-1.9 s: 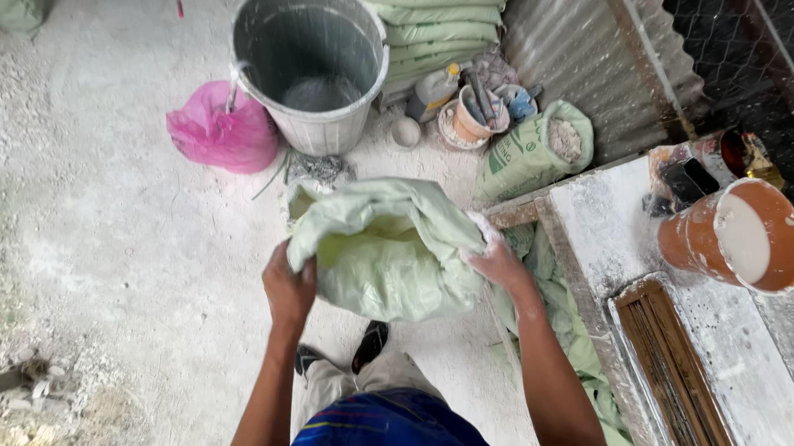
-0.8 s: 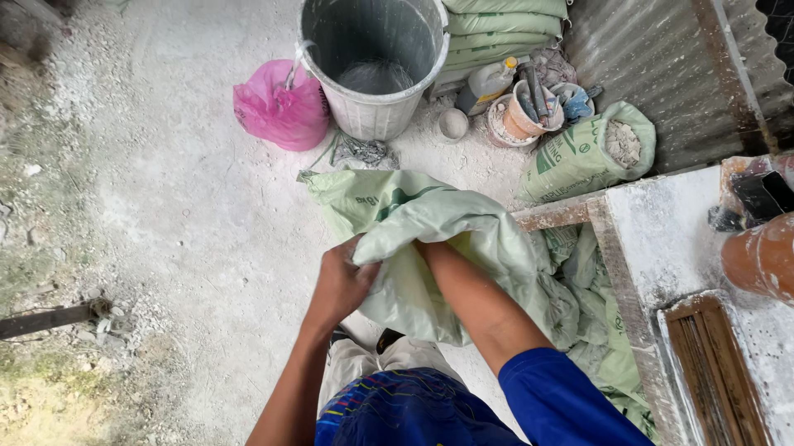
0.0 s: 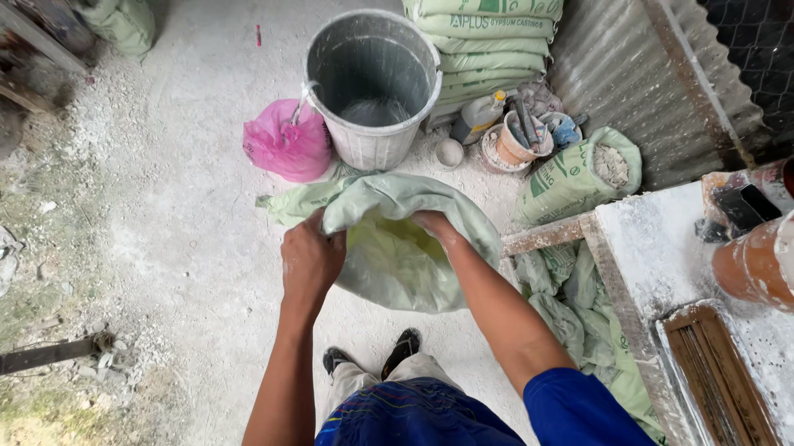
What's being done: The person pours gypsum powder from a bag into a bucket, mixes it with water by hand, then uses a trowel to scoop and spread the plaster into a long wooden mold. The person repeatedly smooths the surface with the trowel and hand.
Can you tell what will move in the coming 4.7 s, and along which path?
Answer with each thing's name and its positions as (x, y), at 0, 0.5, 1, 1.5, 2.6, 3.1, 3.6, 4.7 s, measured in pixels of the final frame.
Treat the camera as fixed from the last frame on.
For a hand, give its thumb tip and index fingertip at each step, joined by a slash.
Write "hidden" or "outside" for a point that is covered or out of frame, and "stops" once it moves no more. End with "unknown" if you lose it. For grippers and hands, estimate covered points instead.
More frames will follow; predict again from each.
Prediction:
green gypsum sack with plastic liner: (391, 229) (414, 246) (396, 244) (308, 220) (318, 187) (339, 175) (389, 172) (431, 160)
left hand: (343, 225)/(332, 207) (387, 244)/(381, 215) (365, 256)/(362, 224) (327, 222)/(323, 209) (349, 252)/(331, 227) (217, 182)/(245, 158) (269, 139)/(276, 131) (333, 128)/(333, 116)
right hand: (404, 204)/(401, 192) (368, 236)/(364, 223) (357, 235)/(352, 226) (367, 228)/(368, 227) (384, 174)/(380, 168) (451, 156)/(438, 143) (456, 179)/(444, 180) (453, 163)/(439, 160)

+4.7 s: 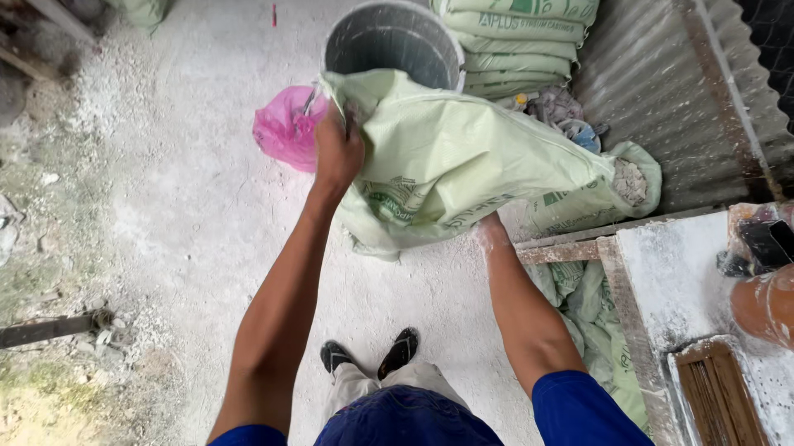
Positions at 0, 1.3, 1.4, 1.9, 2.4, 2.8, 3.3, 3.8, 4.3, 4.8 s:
green gypsum sack with plastic liner: (447, 161) (437, 159) (437, 162) (437, 152) (442, 134) (450, 146) (373, 139) (378, 85) (321, 82) (283, 80)
left hand: (349, 120)/(350, 107) (349, 106)/(348, 81) (349, 109)/(345, 76) (344, 104)/(343, 81) (353, 92)/(353, 73) (367, 108)/(369, 88) (343, 183)/(363, 182) (349, 166)/(366, 163) (314, 147)/(332, 141) (276, 140)/(293, 134)
right hand: (469, 166)/(454, 162) (468, 169)/(453, 164) (468, 169)/(453, 164) (471, 167)/(455, 161) (470, 169)/(454, 162) (467, 170)/(451, 163) (455, 178)/(439, 170) (462, 166)/(449, 160) (436, 181)/(416, 177) (434, 161)/(416, 159)

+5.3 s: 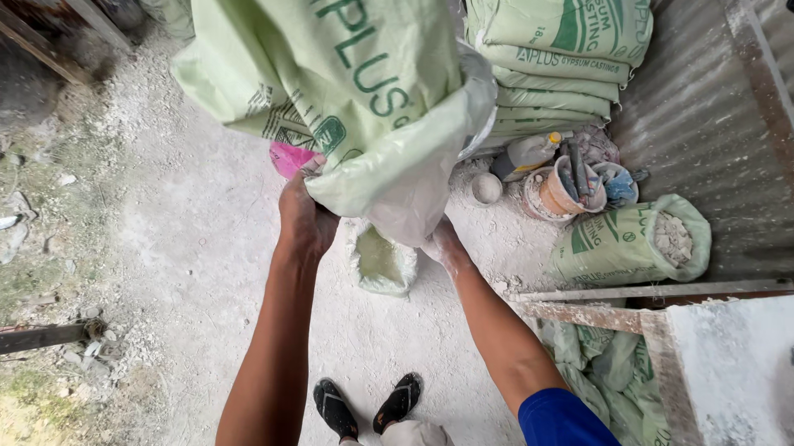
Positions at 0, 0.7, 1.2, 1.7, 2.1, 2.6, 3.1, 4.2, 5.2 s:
green gypsum sack with plastic liner: (354, 105) (409, 108) (415, 107) (449, 112) (474, 120) (464, 115) (395, 126) (529, 245) (577, 199)
left hand: (311, 164)/(331, 150) (337, 169)/(354, 157) (348, 179)/(362, 166) (333, 163)/(347, 148) (344, 165)/(359, 149) (336, 167)/(350, 149) (362, 204)/(384, 200) (460, 212)/(461, 241) (534, 186)/(524, 150)
right hand: (423, 207)/(414, 202) (418, 210)/(406, 209) (416, 207)/(400, 207) (416, 223)/(414, 217) (408, 237)/(412, 232) (402, 247)/(408, 234) (438, 202)/(433, 190) (589, 243)/(594, 229) (624, 241)/(651, 236)

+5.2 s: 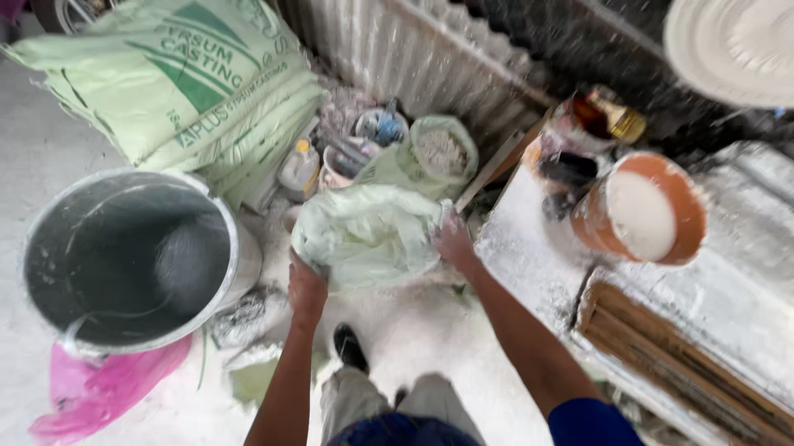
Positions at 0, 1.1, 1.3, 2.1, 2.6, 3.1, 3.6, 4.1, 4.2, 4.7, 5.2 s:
green gypsum sack with plastic liner: (370, 235) (422, 213) (417, 206) (421, 202) (411, 203) (406, 236) (406, 230) (401, 218) stops
green gypsum sack with powdery rim: (257, 375) (257, 375) (257, 375) (257, 375) (257, 375) (257, 375) (257, 375) (257, 375) (257, 375) (317, 346) (286, 337)
left hand: (324, 267)/(288, 247) (378, 247)/(363, 239) (373, 246)/(349, 238) (386, 223)/(380, 233) (399, 238)/(398, 239) (390, 258)/(386, 258) (393, 248)/(388, 256) (350, 332)/(349, 325) (311, 359)/(303, 350) (256, 351)/(261, 347) (210, 345)/(213, 349)
right hand: (434, 224)/(447, 204) (480, 189)/(476, 176) (467, 199)/(462, 185) (460, 196)/(466, 174) (490, 242)/(487, 230) (475, 237)/(471, 229) (476, 235)/(474, 223) (476, 217)/(477, 211) (465, 229)/(462, 226) (331, 330)/(334, 324) (321, 311)/(326, 302)

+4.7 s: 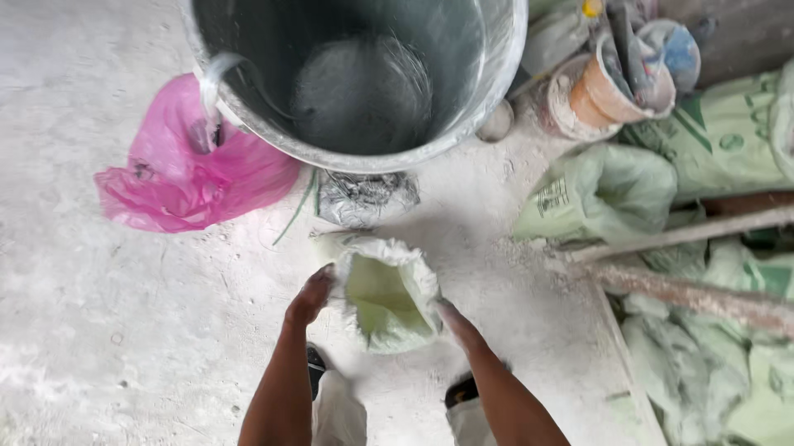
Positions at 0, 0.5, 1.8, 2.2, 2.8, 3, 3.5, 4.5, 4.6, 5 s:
green gypsum sack with powdery rim: (385, 294) (360, 265) hidden hidden hidden hidden hidden hidden hidden hidden
left hand: (328, 271)/(333, 267) (283, 237)/(283, 245) (603, 352)/(581, 312) outside outside outside outside outside outside outside
right hand: (432, 295)/(432, 286) (427, 262)/(437, 254) (696, 422)/(650, 361) outside outside outside outside outside outside outside

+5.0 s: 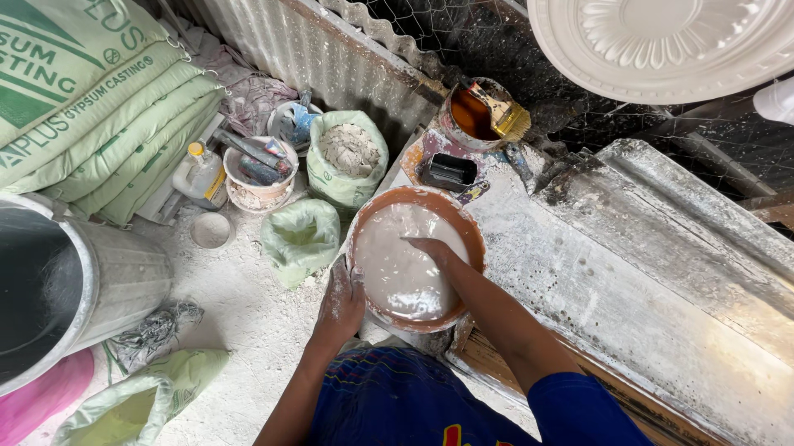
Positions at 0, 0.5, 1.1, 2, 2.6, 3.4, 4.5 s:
left hand: (360, 277)/(341, 255) (362, 274)/(343, 253) (365, 280)/(348, 256) (359, 240)/(347, 223) (356, 243)/(344, 226) (351, 241)/(340, 225) (350, 240)/(337, 224)
right hand: (398, 254)/(398, 248) (397, 241)/(394, 237) (386, 274)/(398, 272) (394, 258)/(394, 258) (402, 268)/(402, 265) (398, 267)/(401, 261) (387, 260)/(392, 254)

